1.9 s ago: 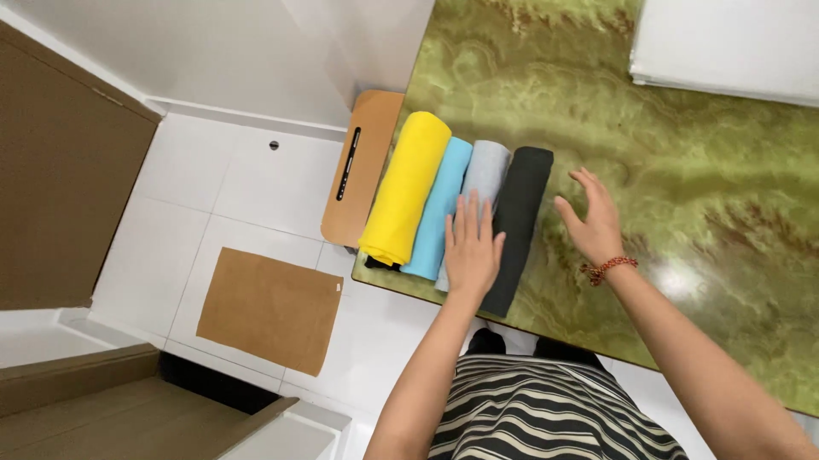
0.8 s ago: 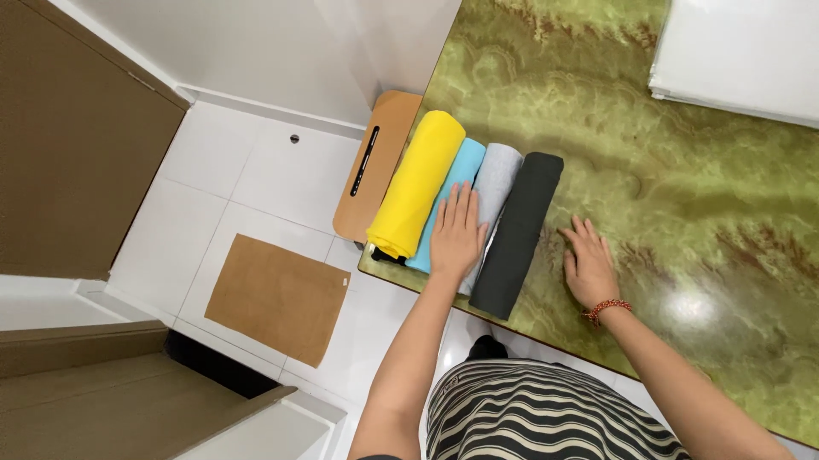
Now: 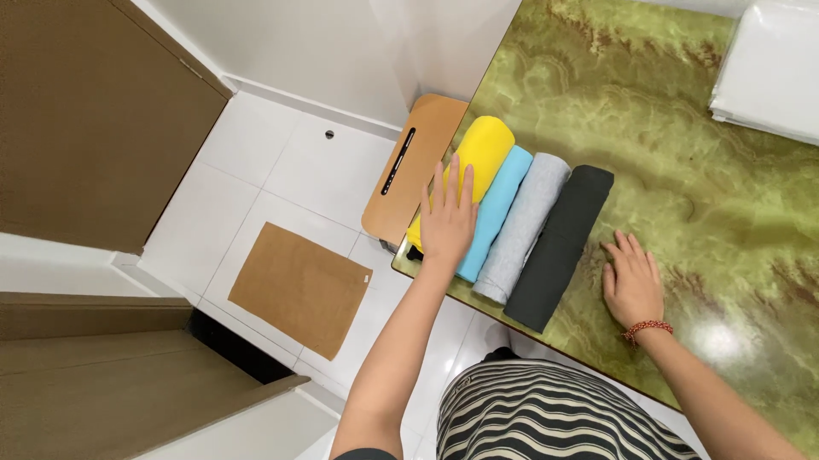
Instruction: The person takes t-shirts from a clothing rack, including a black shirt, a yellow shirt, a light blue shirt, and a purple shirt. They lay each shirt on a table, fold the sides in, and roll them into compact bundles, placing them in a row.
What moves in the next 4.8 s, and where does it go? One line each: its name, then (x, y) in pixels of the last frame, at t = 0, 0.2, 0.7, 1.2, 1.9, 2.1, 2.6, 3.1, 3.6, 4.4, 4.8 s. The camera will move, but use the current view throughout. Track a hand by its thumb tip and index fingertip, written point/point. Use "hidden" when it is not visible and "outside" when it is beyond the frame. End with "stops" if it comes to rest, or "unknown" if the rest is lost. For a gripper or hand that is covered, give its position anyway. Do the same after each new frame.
left hand: (475, 202)/(469, 166) (476, 204)/(470, 170) (549, 220)/(559, 182) outside outside unknown
right hand: (603, 263)/(604, 244) (603, 263)/(603, 244) (620, 275)/(626, 251) outside unknown

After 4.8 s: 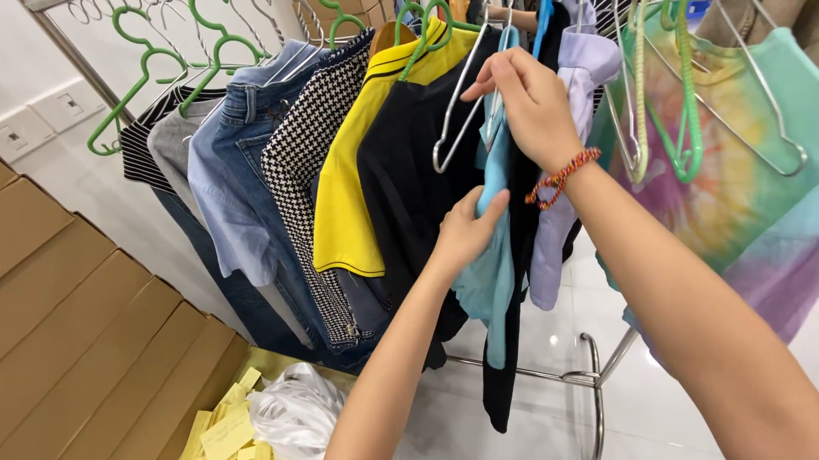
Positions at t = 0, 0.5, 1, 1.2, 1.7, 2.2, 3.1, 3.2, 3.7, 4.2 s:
light blue polo shirt: (491, 249) (494, 282) (470, 340) (461, 361) (453, 386) outside outside outside outside outside
silver wire hanger: (499, 77) (504, 74) (492, 152) (492, 152) hidden hidden hidden hidden hidden hidden
left hand: (504, 193)/(492, 215) (497, 207)/(479, 218) (466, 218)/(457, 232) (455, 246)/(449, 247) (427, 339)/(419, 340) outside outside outside outside outside
right hand: (497, 58)/(483, 85) outside/(496, 14) (491, 172)/(500, 130) (487, 231)/(477, 197) (438, 298)/(429, 298) outside outside outside outside outside

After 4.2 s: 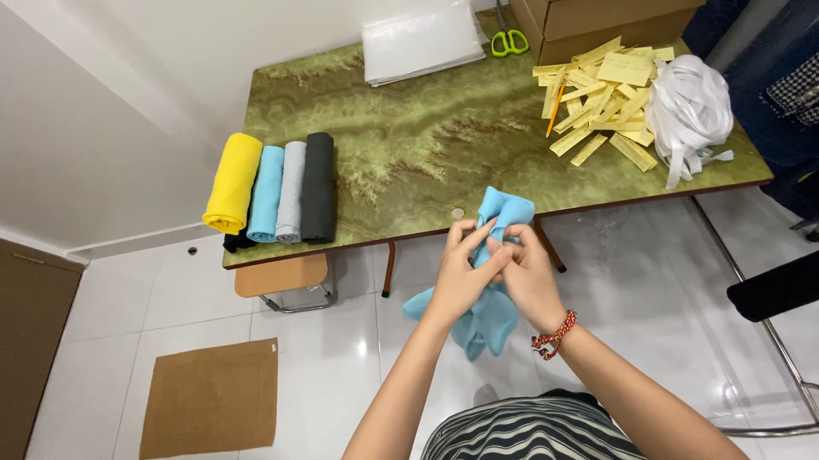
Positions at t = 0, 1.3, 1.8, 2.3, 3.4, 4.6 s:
light blue polo shirt: (489, 287) (490, 277) (537, 248) (561, 238) (491, 213) (455, 154)
left hand: (505, 249)/(496, 218) (457, 235)/(468, 229) (493, 289)/(480, 277) (443, 244)/(445, 243) (385, 225)/(375, 224) (370, 134)/(360, 140)
right hand: (490, 241)/(495, 238) (497, 218)/(500, 211) (552, 207)/(544, 196) (641, 184)/(633, 165) (570, 117)/(571, 112) (467, 72)/(475, 75)

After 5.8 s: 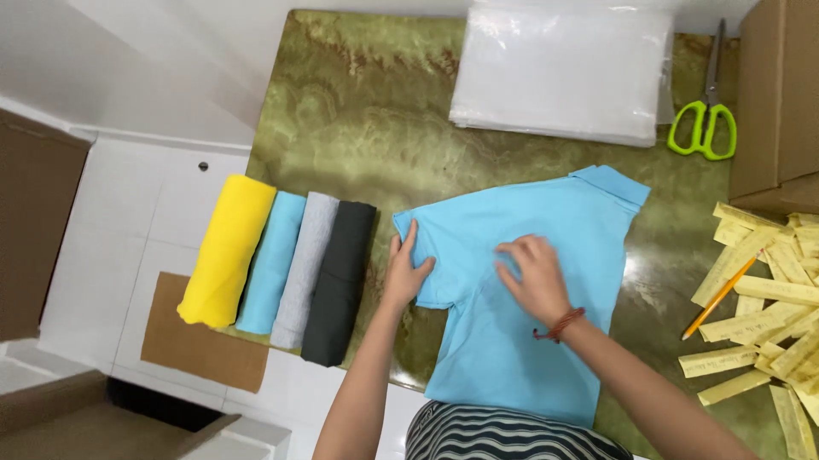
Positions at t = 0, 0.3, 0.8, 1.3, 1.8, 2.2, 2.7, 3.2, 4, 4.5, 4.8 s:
light blue polo shirt: (525, 294) (519, 286) (529, 313) (532, 300) (535, 297) (533, 297) (535, 292) (530, 311) (534, 315) (528, 324) (530, 327)
left hand: (431, 260)/(413, 220) (422, 257)/(388, 212) (488, 318)/(444, 240) (451, 307)/(433, 271) (456, 317)/(461, 277) (495, 204)/(486, 193) (507, 198)/(519, 193) (560, 207)/(531, 201) (556, 241)/(543, 210) (538, 243)/(536, 245) (521, 250)/(529, 251)
right hand: (501, 264)/(497, 250) (452, 298)/(451, 289) (490, 261)/(498, 252) (526, 305)/(560, 271) (549, 322)/(581, 280) (633, 226)/(650, 212) (652, 190)/(618, 204) (590, 229)/(602, 241) (582, 253)/(593, 220) (592, 267)/(600, 265) (616, 280)/(601, 273)

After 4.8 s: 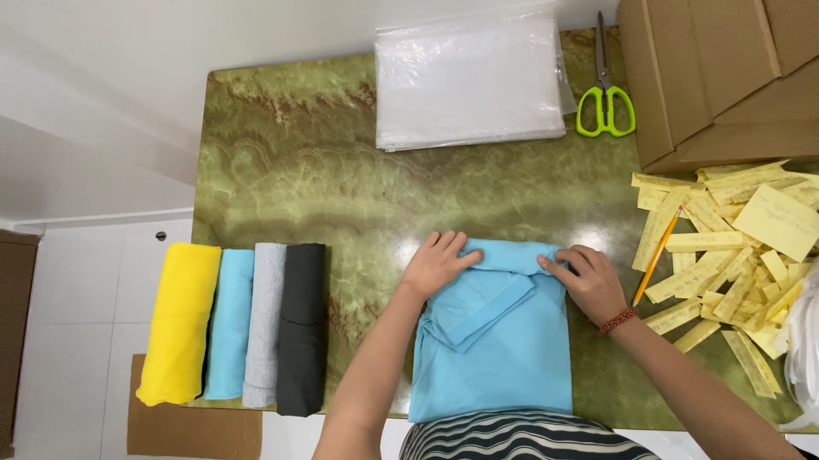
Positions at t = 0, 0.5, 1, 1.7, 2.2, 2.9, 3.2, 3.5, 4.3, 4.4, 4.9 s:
light blue polo shirt: (495, 326) (501, 325) (499, 324) (492, 331) (489, 342) (492, 350) (492, 357) (495, 359) (495, 342) (496, 345) (496, 353)
left hand: (468, 253)/(475, 253) (508, 263)/(489, 242) (479, 264)/(474, 251) (460, 266)/(460, 267) (441, 303)/(449, 296) (451, 292)/(456, 285) (447, 319)/(452, 317) (445, 341)/(452, 342) (446, 302)/(443, 281) (446, 294)/(440, 289) (442, 320)/(450, 303)
right hand: (559, 263)/(544, 259) (557, 270)/(548, 268) (531, 254)/(553, 255) (521, 280)/(525, 258) (541, 313)/(522, 299) (523, 316)/(527, 273) (530, 320)/(525, 291) (534, 334)/(532, 310) (528, 290)/(523, 272) (532, 291)/(517, 269) (505, 330)/(509, 287)

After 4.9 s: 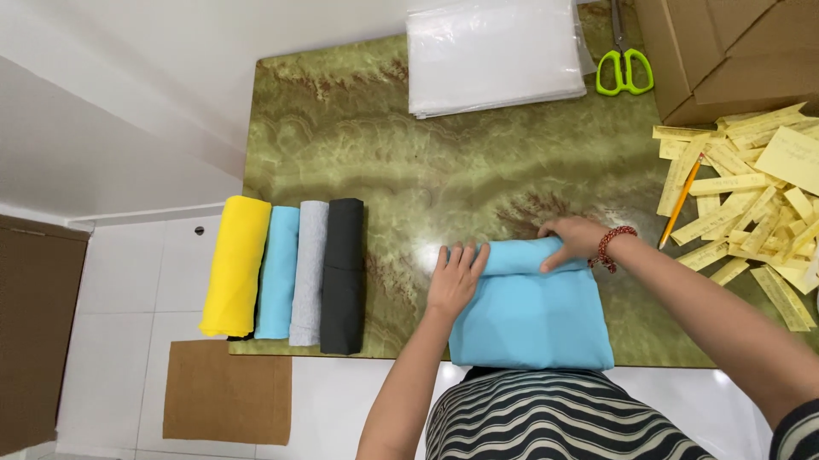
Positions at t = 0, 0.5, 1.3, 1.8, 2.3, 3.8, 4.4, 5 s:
light blue polo shirt: (529, 300) (522, 293) (518, 297) (517, 301) (516, 306) (510, 295) (514, 296) (507, 296)
left hand: (477, 263)/(484, 246) (469, 241)/(466, 229) (497, 268)/(478, 231) (487, 274)/(472, 236) (491, 292)/(485, 249) (486, 283)/(473, 244) (479, 272)/(475, 264) (504, 295)/(484, 264)
right hand: (537, 273)/(539, 238) (533, 243)/(532, 218) (529, 261)/(537, 229) (517, 260)/(526, 226) (529, 280)/(522, 245) (503, 268)/(512, 237) (511, 281)/(513, 244) (507, 298)/(502, 262)

